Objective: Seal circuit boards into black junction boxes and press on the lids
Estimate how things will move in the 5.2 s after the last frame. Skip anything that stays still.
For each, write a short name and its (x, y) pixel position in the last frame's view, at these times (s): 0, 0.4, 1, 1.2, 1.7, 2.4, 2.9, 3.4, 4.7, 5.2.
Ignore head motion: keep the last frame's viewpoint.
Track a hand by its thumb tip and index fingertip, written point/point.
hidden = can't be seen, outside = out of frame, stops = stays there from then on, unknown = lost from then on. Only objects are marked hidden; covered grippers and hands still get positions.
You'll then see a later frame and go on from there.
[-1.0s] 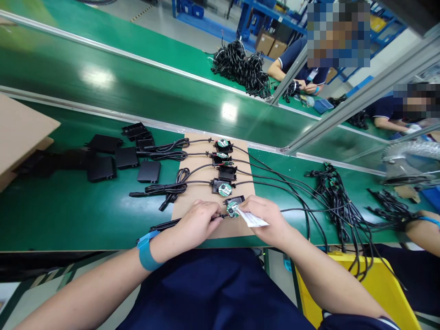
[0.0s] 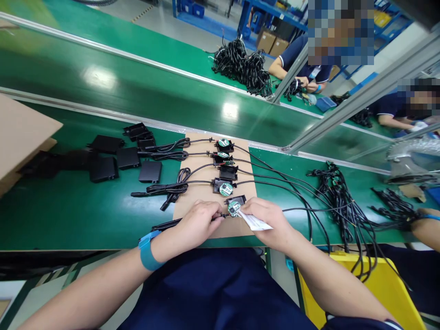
white glue tube: (255, 222) (303, 163) (285, 154) stops
round circuit board with cables: (234, 209) (235, 209) (238, 209) (238, 206) (242, 213) (240, 217) (237, 217) stops
black junction box: (237, 203) (237, 203) (237, 203) (237, 203) (237, 219) (235, 219) stops
left hand: (222, 218)/(222, 217) (220, 220)/(222, 215) (225, 218)/(227, 214) (227, 214)/(228, 211) (228, 219)/(225, 216) (234, 221)/(227, 227) (228, 219)/(225, 221) (226, 218)/(225, 213) (232, 225)/(229, 215) (223, 219)/(220, 226)
right hand: (248, 218)/(240, 217) (290, 159)/(294, 160) (277, 159)/(279, 161) (248, 221)/(248, 201) (260, 225)/(251, 224) (254, 219)/(250, 222) (250, 218)/(248, 223) (249, 216)/(244, 220) (236, 219)/(238, 215) (238, 217)/(238, 217)

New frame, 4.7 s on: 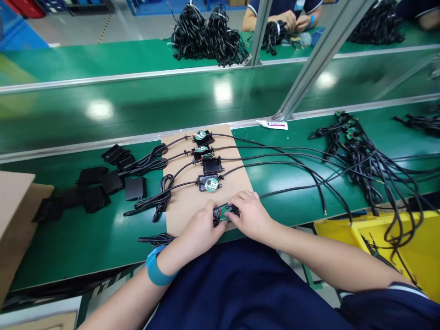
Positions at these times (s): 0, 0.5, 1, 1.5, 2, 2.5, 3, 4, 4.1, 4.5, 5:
left hand: (224, 220)/(220, 211) (211, 217)/(211, 225) (214, 215)/(213, 224) (207, 222)/(212, 223) (208, 219)/(215, 219) (222, 228)/(219, 207) (220, 231)/(222, 211) (198, 183)/(195, 185) (203, 182)/(194, 186) (204, 183)/(198, 180) (204, 184)/(202, 181)
right hand: (227, 214)/(230, 208) (229, 211)/(229, 210) (229, 211)/(230, 214) (229, 212)/(226, 207) (225, 230)/(220, 213) (227, 216)/(227, 213) (227, 221)/(230, 225) (223, 192)/(225, 196) (222, 192)/(225, 197) (222, 192)/(224, 197) (221, 184)/(222, 187)

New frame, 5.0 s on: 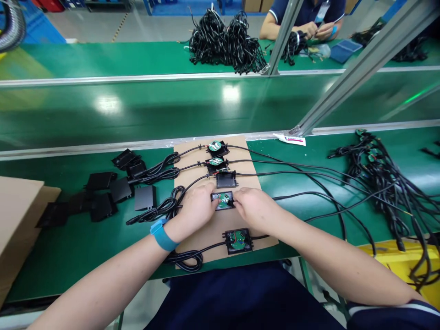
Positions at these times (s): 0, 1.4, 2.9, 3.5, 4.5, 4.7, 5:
left hand: (217, 200)/(215, 196) (215, 200)/(215, 193) (215, 200)/(214, 196) (216, 203)/(215, 199) (209, 209)/(212, 211) (206, 211)/(208, 212) (204, 213)/(208, 212)
right hand: (237, 202)/(236, 205) (237, 203)/(237, 203) (225, 203)/(234, 199) (236, 205)/(237, 206) (227, 212)/(218, 202) (227, 213)/(215, 204) (225, 214)/(216, 206)

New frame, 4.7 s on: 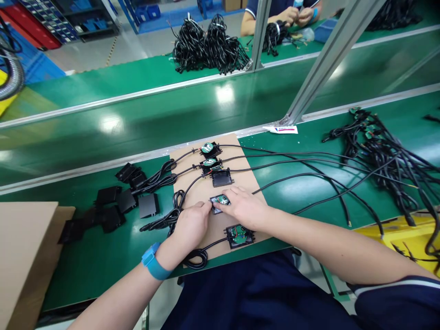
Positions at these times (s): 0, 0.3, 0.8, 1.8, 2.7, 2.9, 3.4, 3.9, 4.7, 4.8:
round circuit board with cables: (221, 201) (220, 201) (220, 211) stops
round circuit board with cables: (216, 171) (216, 171) (217, 170) (222, 179) (224, 186) (224, 186) (224, 186) (225, 185) (222, 188) (221, 188)
black junction box: (221, 179) (221, 179) (221, 179) (222, 180) (224, 187) (224, 187) (224, 187) (224, 186) (221, 189) (221, 189)
left hand: (206, 210)/(209, 211) (205, 213)/(209, 212) (210, 185)/(205, 176) (215, 178)/(209, 179) (217, 186)/(214, 185) (217, 186)/(214, 184) (217, 185)/(214, 184) (218, 186)/(215, 183) (208, 190)/(208, 193) (206, 190)/(208, 194)
right hand: (225, 210)/(213, 203) (224, 211)/(215, 204) (235, 176)/(231, 173) (234, 182)/(235, 186) (236, 183)/(235, 187) (234, 180)/(236, 187) (235, 181)/(237, 189) (238, 183)/(238, 186) (226, 196)/(224, 193) (226, 196)/(224, 193)

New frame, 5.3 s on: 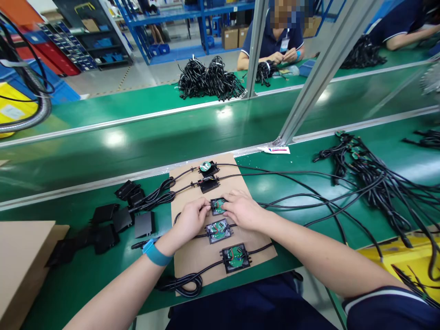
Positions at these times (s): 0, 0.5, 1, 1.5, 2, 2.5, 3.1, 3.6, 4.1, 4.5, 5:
round circuit board with cables: (208, 180) (208, 180) (208, 180) (207, 179) (209, 184) (210, 187) (210, 189) (212, 189) stops
left hand: (208, 207)/(209, 212) (208, 209)/(209, 215) (207, 211)/(210, 215) (197, 189)/(196, 183) (198, 185)/(197, 185) (205, 185)/(202, 183) (205, 189)/(200, 187) (205, 189)/(201, 188) (206, 189)/(201, 187) (206, 189)/(202, 187) (207, 193)/(204, 190)
right hand: (223, 214)/(223, 211) (224, 214)/(216, 203) (223, 213)/(216, 209) (222, 189)/(218, 187) (219, 190)/(219, 191) (217, 190)/(219, 194) (220, 189)/(220, 192) (220, 186)/(220, 190) (221, 188)/(221, 190) (222, 189)/(223, 190) (215, 201)/(210, 194)

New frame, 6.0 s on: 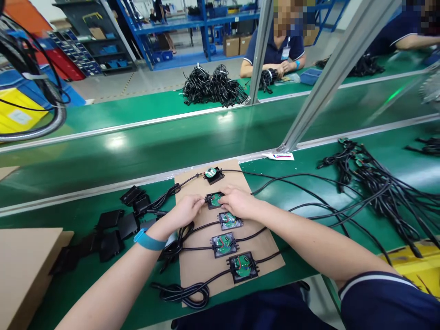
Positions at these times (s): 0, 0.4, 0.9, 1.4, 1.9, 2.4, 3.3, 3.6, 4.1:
round circuit board with cables: (215, 200) (215, 200) (214, 200) (215, 200) (216, 209) (219, 210) stops
black junction box: (214, 201) (214, 201) (214, 201) (215, 201) (215, 210) (219, 211) stops
round circuit board with cables: (211, 172) (211, 172) (211, 172) (211, 172) (211, 172) (211, 173) (217, 185) stops
black junction box: (214, 176) (214, 176) (214, 176) (214, 176) (214, 176) (214, 176) (217, 187) stops
left hand: (205, 201)/(203, 209) (203, 203)/(204, 206) (200, 204)/(204, 207) (202, 208)/(204, 210) (206, 212)/(208, 217) (203, 179)/(204, 176) (214, 184)/(208, 182) (215, 185)/(210, 184) (214, 187)/(209, 185)
right hand: (221, 207)/(220, 206) (221, 207)/(221, 205) (222, 206)/(215, 199) (220, 206)/(211, 201) (221, 216)/(216, 212) (226, 173)/(222, 173) (229, 188)/(230, 193) (227, 187)/(230, 193) (226, 182)/(227, 186)

